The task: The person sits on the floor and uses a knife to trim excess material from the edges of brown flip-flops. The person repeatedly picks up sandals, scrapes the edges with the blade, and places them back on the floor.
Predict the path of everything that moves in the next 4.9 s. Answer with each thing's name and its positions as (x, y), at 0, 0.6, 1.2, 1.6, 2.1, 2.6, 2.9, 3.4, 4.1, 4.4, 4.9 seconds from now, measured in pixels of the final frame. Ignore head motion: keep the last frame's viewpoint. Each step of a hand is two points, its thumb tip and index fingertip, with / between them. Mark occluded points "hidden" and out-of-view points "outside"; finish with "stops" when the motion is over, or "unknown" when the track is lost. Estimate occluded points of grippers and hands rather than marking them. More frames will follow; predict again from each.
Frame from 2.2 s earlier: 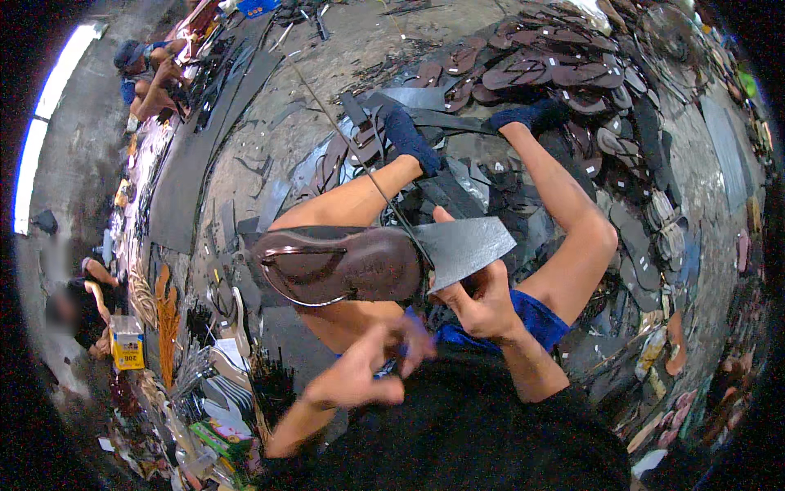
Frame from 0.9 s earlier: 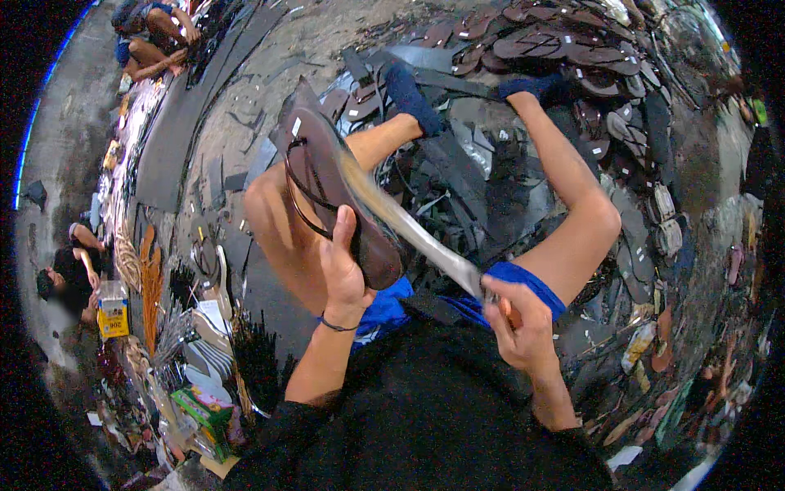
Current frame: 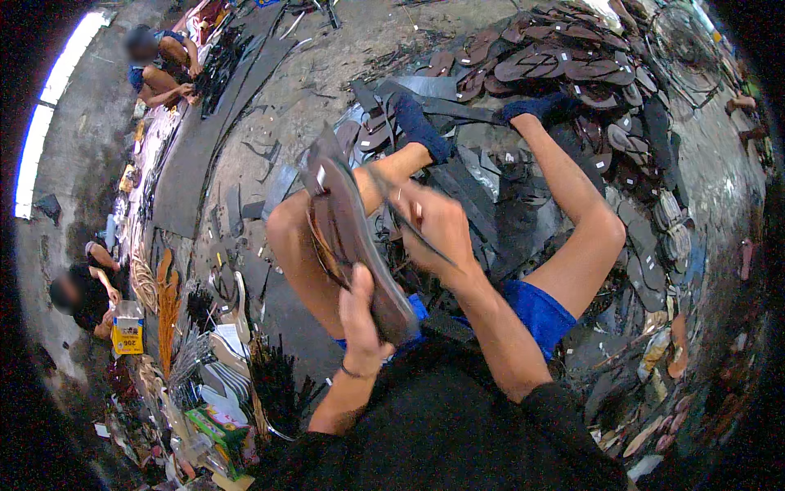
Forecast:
long knife with orange handle: (388, 191) (441, 137) (396, 306) (359, 251) (398, 136) (487, 248) (445, 252) (387, 235) (569, 119) (569, 151) (511, 101)
brown flip-flop: (357, 245) (389, 295) (363, 345) (374, 343) (350, 249) (389, 192) (384, 249) (368, 286) (518, 108) (520, 67) (520, 67)
left hand: (366, 278)/(386, 273) (341, 237)/(348, 226) (313, 259)/(320, 254) (364, 276)/(356, 245) (403, 333)/(408, 295) (380, 192)/(394, 176) (390, 253)/(401, 245) (363, 304)/(377, 291) (299, 238)/(307, 225) (256, 199)/(265, 196) (310, 200)/(303, 201)
right hand: (403, 199)/(408, 181) (450, 230)/(458, 211) (454, 346)/(456, 322) (437, 281)/(438, 264) (441, 236)/(454, 182) (508, 306)/(519, 288) (499, 319)/(505, 301) (450, 325)/(449, 305) (551, 157)/(542, 156) (554, 154)/(547, 160) (495, 117)/(497, 123)

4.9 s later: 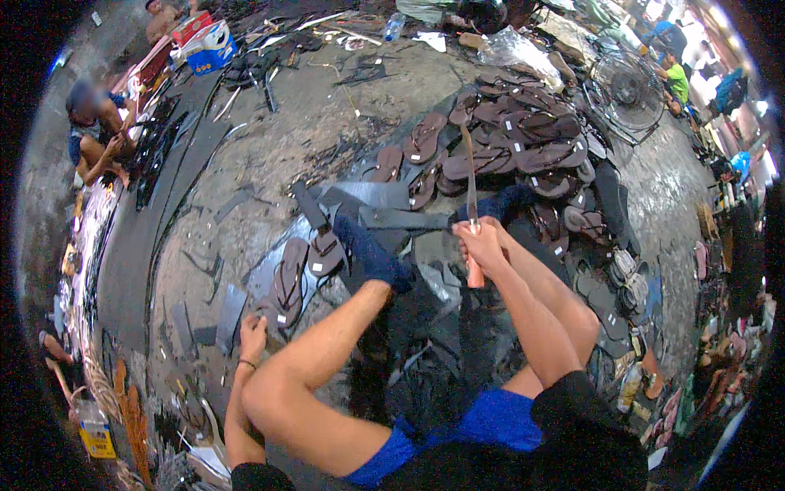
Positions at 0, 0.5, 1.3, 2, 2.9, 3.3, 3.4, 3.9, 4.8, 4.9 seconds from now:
long knife with orange handle: (472, 206) (449, 141) (498, 32) (584, 110) (508, 232) (506, 228) (494, 242) (469, 266) (530, 238) (519, 227)
brown flip-flop: (290, 280) (290, 280) (164, 242) (165, 397) (377, 296) (394, 277) (391, 268) (395, 270) (523, 374) (442, 359)
long rubber sheet with attached flip-flops: (374, 190) (377, 185) (319, 106) (422, 271) (508, 249) (531, 233) (534, 222) (519, 233) (537, 214) (529, 213)
black rectangular rubber strip: (310, 206) (310, 206) (284, 178) (337, 352) (499, 272) (494, 258) (485, 241) hidden hidden hidden
left hand: (263, 318)/(255, 316) (256, 317)/(255, 325) (123, 270)/(125, 258) (100, 389)/(103, 375) (333, 292)/(310, 276) (404, 311)/(403, 275) (404, 306)/(403, 269) (376, 309)/(390, 280) (341, 414)/(362, 378) (340, 411)/(361, 376)
right hand: (457, 226)/(458, 231) (435, 140)/(443, 148) (470, 33)/(483, 36) (535, 132)/(546, 127) (508, 269)/(524, 251) (484, 272)/(530, 234) (481, 274)/(527, 234) (469, 301)/(485, 295) (562, 201)/(551, 184) (552, 174)/(541, 168)

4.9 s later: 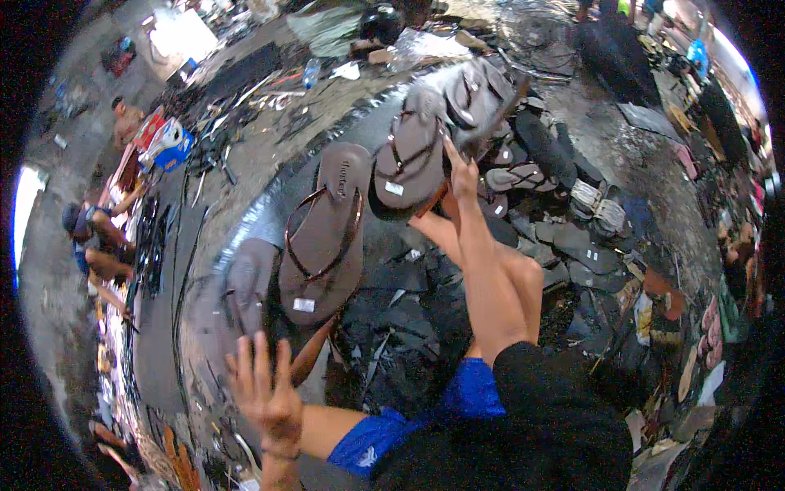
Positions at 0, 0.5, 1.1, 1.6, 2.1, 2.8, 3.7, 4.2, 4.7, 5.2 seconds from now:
long knife with orange handle: (429, 205) (430, 254) (366, 310) hidden hidden (334, 271) (322, 307) (351, 276) (341, 339) (358, 272)
brown flip-flop: (250, 288) (331, 305) (318, 305) (316, 306) (292, 313) (295, 357) (293, 375) (293, 347) (288, 340) (302, 354)
long rubber sheet with attached flip-flops: (374, 190) (366, 239) (353, 235) (351, 233) (353, 211) (366, 216) stops
left hand: (277, 376)/(281, 345) (353, 330)/(350, 310) (345, 320)/(343, 311) (340, 318)/(339, 308) (323, 330)/(322, 322) (320, 398)/(302, 373) (326, 371)/(318, 352) (306, 394)/(290, 379) (335, 369)/(322, 357) (331, 365)/(328, 356)
right hand: (435, 148)/(430, 146) (424, 275)/(426, 265) (390, 353)/(396, 340) (365, 312)/(375, 316) (364, 278)/(362, 268) (320, 310)/(327, 304) (361, 353)/(368, 341) (343, 337)/(344, 331) (340, 350)/(337, 326) (353, 351)/(362, 343)

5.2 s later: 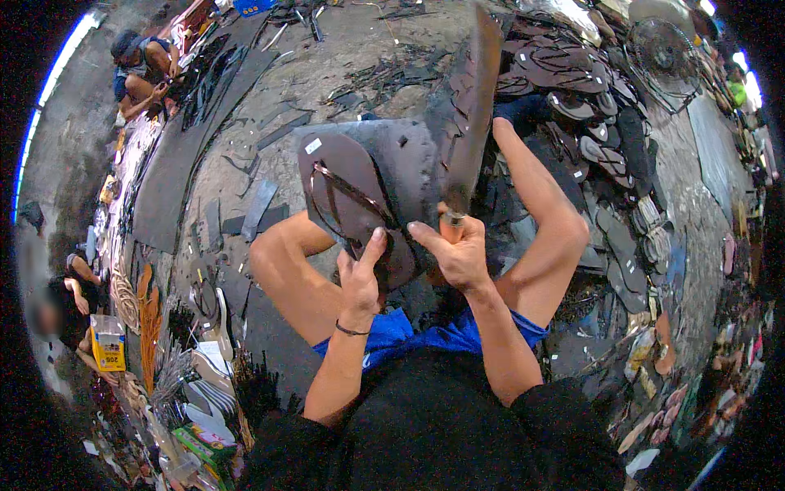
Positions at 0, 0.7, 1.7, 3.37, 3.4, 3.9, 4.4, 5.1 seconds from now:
long knife with orange handle: (466, 147) (408, 250) (358, 284) (379, 345) (379, 346) (354, 298) (323, 280) (323, 194)
brown flip-flop: (356, 209) (328, 225) (316, 265) (333, 358) (336, 360) (356, 352) (366, 358) (327, 262)
left hand: (383, 234)/(379, 224) (336, 217)/(352, 213) (324, 269)/(339, 258) (285, 278)/(287, 257) (288, 281)/(291, 261) (342, 304)/(338, 287) (355, 300)/(351, 286) (333, 275)/(361, 251)
right hand: (419, 227)/(430, 223) (457, 301)/(459, 279) (408, 318)/(410, 298) (446, 379)/(443, 358) (447, 381)/(445, 360) (430, 335)/(432, 308) (394, 296)/(391, 282) (402, 258)/(407, 204)

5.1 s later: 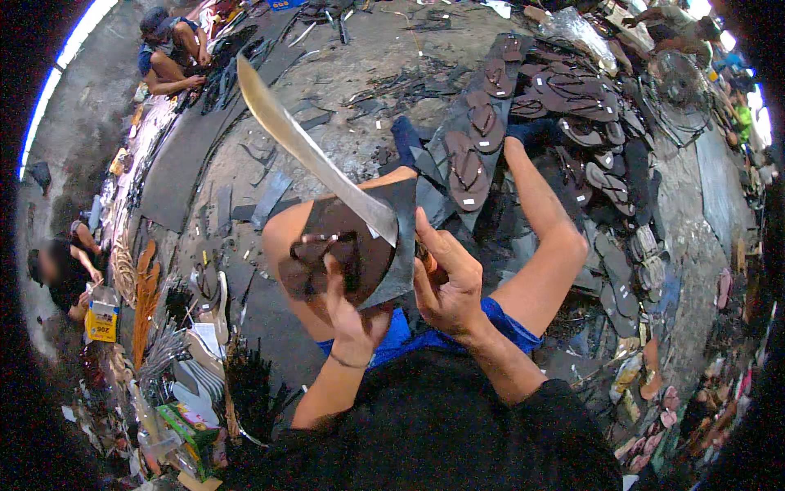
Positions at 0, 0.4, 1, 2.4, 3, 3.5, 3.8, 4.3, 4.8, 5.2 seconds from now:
long knife with orange handle: (346, 190) (406, 167) (421, 176) (489, 204) (453, 297) (378, 281) (394, 313) (338, 274) (310, 219) (356, 198)
brown flip-flop: (340, 254) (376, 214) (373, 213) (384, 240) (362, 238) (350, 284) (346, 287) (339, 294) (329, 281) (357, 330)
left hand: (345, 267)/(373, 247) (370, 213)/(390, 203) (371, 215)/(390, 204) (388, 247)/(402, 239) (355, 245)/(365, 231) (346, 294)/(363, 284) (333, 297)/(353, 286) (328, 304)/(348, 293) (317, 294)/(336, 284) (334, 279)/(347, 266)
right hand: (411, 256)/(422, 207) (443, 253)/(461, 226) (442, 252)/(460, 228) (460, 248)/(462, 249) (486, 352)/(490, 335) (423, 324)/(425, 307) (437, 354)/(439, 336) (388, 306)/(386, 287) (357, 251)/(353, 235) (372, 262)/(374, 254)

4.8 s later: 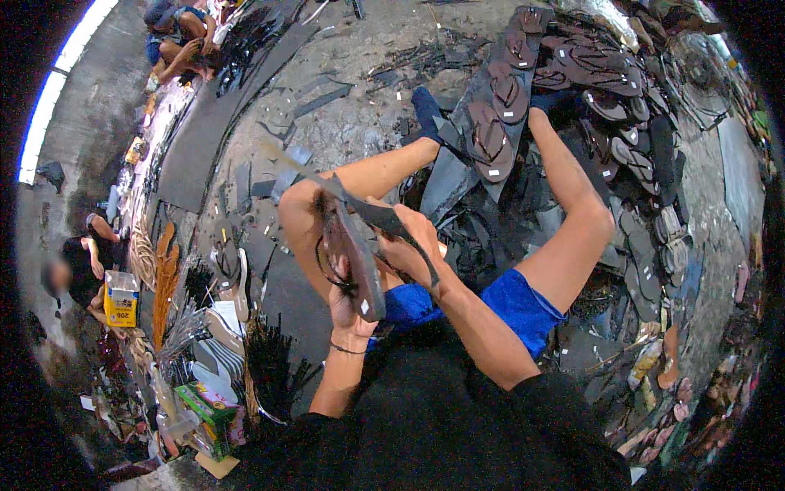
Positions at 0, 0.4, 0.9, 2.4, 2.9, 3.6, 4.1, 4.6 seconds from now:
long knife with orange handle: (331, 189) (378, 165) (423, 295) (434, 179) (442, 217) (440, 211) (610, 130) (511, 162)
brown flip-flop: (351, 252) (380, 300) (357, 318) (380, 191) (368, 207) (386, 244) (654, 58) (602, 62)
left hand: (338, 266)/(358, 254) (356, 249)/(370, 236) (354, 255)/(364, 248) (380, 172)/(402, 162) (377, 201)/(393, 192) (400, 253)/(409, 243) (469, 172)/(467, 141) (420, 149)/(416, 131)
right hand: (380, 221)/(375, 204) (395, 230)/(398, 223) (478, 331)/(479, 306) (466, 249)/(479, 225) (487, 275)/(492, 252) (456, 247)/(455, 236) (573, 128)/(565, 133) (502, 142)/(510, 143)

